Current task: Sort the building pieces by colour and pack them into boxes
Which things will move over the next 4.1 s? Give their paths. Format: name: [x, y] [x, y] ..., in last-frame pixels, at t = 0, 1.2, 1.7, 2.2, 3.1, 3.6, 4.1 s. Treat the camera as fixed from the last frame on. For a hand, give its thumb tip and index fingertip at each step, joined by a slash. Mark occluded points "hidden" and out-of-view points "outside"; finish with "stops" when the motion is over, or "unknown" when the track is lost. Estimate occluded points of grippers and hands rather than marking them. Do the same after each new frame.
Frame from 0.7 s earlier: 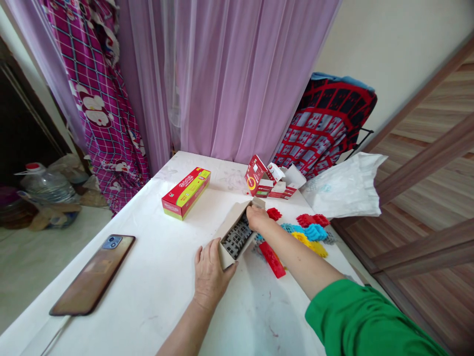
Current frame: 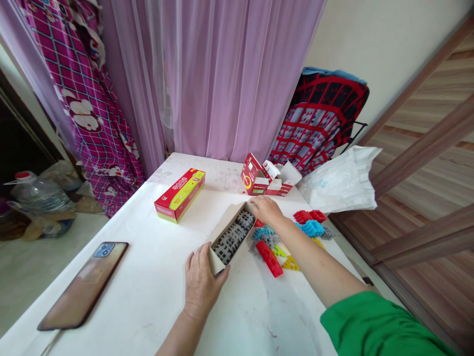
grey building piece: [327, 232] [333, 223] [327, 226] [334, 223] [238, 225] [236, 228] hidden
right hand: [254, 208]/[249, 204] [339, 230]/[333, 222] [320, 232]/[320, 223] [331, 229]/[330, 218] [242, 234]/[237, 210] [242, 235]/[236, 212] [307, 231]/[298, 221]

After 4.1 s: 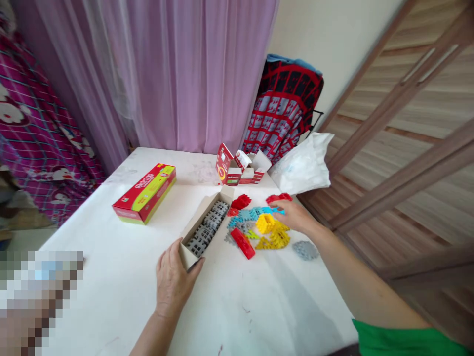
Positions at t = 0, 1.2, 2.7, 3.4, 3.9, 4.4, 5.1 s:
grey building piece: hidden [294, 212] [219, 211] hidden hidden hidden hidden
grey gear-edged building block: [305, 250] [305, 250] hidden [305, 248] [304, 239] [207, 223] [201, 230]
right hand: [275, 214]/[268, 207] [291, 216]/[294, 215] [239, 204]/[239, 203] [301, 254]/[306, 237] [297, 245]/[297, 226] [210, 233]/[207, 210] [205, 239]/[205, 219]

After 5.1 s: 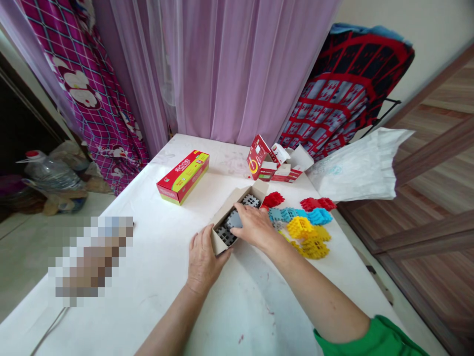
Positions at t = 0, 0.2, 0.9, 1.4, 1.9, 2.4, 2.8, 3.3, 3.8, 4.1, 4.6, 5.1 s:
long blue cardboard box: [233, 220] [232, 219] [232, 219] [234, 218] [235, 217] [234, 218] [237, 220] [222, 221] [213, 221] [213, 222] [216, 218] [219, 224]
grey gear-edged building block: [234, 221] [234, 222] [233, 222] [229, 227] [224, 232] [225, 237] [209, 240] [209, 240] [209, 240] [209, 240] hidden hidden
left hand: [227, 248]/[213, 225] [227, 248]/[212, 226] [226, 247]/[212, 226] [227, 248]/[213, 226] [227, 247]/[214, 226] [227, 248]/[213, 225] [227, 248]/[212, 226] [203, 245]/[195, 220] [174, 245]/[170, 227] [176, 229]/[178, 220] [187, 225]/[185, 208] [191, 225]/[184, 217]
right hand: [233, 229]/[235, 210] [235, 228]/[235, 210] [234, 230]/[236, 214] [231, 232]/[232, 216] [228, 240]/[227, 223] [233, 235]/[232, 233] [240, 230]/[237, 237] [268, 222]/[263, 214] [254, 201]/[246, 197] [249, 213]/[241, 200] [250, 218]/[240, 197] [259, 203]/[247, 200]

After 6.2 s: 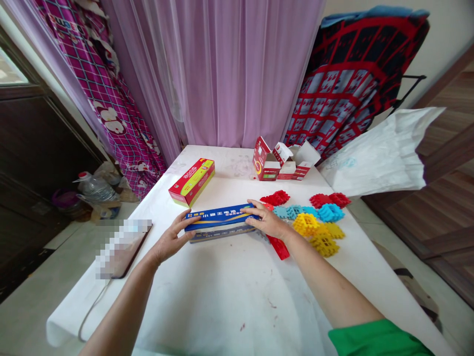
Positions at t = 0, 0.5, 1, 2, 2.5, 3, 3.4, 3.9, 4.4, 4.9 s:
long blue cardboard box: [223, 222] [223, 222] [225, 221] [188, 166] stops
red cardboard box with grey interior: [266, 161] [266, 161] [266, 161] [266, 161] [264, 161] [250, 169] [228, 209] [229, 218] [224, 227] [225, 232]
left hand: [194, 231]/[199, 219] [195, 238]/[203, 224] [205, 236]/[211, 212] [194, 174]/[181, 158] [212, 212]/[213, 202] [214, 211]/[212, 202] [204, 216]/[203, 202] [222, 212]/[213, 201] [186, 212]/[195, 209] [193, 225]/[199, 220]
right hand: [245, 221]/[239, 212] [246, 230]/[239, 214] [245, 227]/[239, 212] [272, 217]/[267, 205] [275, 168]/[268, 161] [250, 166]/[248, 166] [218, 229]/[221, 231] [287, 262]/[278, 255] [278, 279]/[266, 268] [247, 201]/[244, 206]

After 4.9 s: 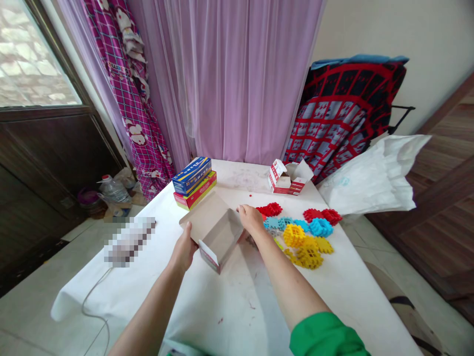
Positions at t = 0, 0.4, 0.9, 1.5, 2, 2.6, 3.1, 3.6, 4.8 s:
red cardboard box with grey interior: [218, 234] [216, 235] [220, 242] [220, 249] [224, 229] [228, 226] [230, 227] [234, 221] [231, 221]
left hand: [189, 223]/[196, 221] [199, 226]/[193, 207] [214, 240]/[211, 225] [206, 243]/[212, 231] [219, 228]/[216, 224] [217, 229]/[217, 227] [217, 231]/[215, 221] [219, 226]/[222, 218] [222, 230]/[218, 238]
right hand: [239, 207]/[237, 212] [240, 204]/[240, 211] [244, 204]/[245, 212] [236, 224]/[240, 227] [231, 206]/[231, 208] [223, 251]/[227, 256] [230, 245]/[229, 236] [323, 259]/[322, 252] [323, 257]/[323, 251]

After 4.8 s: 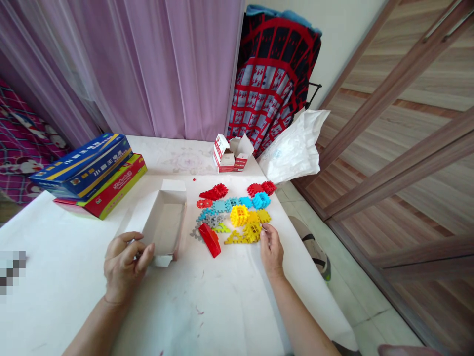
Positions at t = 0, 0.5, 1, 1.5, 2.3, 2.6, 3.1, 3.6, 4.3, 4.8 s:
left hand: [149, 243]/[146, 254] [149, 242]/[148, 252] [152, 238]/[151, 226] stops
right hand: [264, 233]/[263, 226] [266, 232]/[264, 225] [267, 230]/[265, 224] [267, 230]/[266, 225] [267, 231]/[266, 227] [268, 230]/[265, 227] [268, 231]/[264, 227] [267, 231]/[264, 227] [283, 211]/[285, 202] [271, 195]/[261, 183]

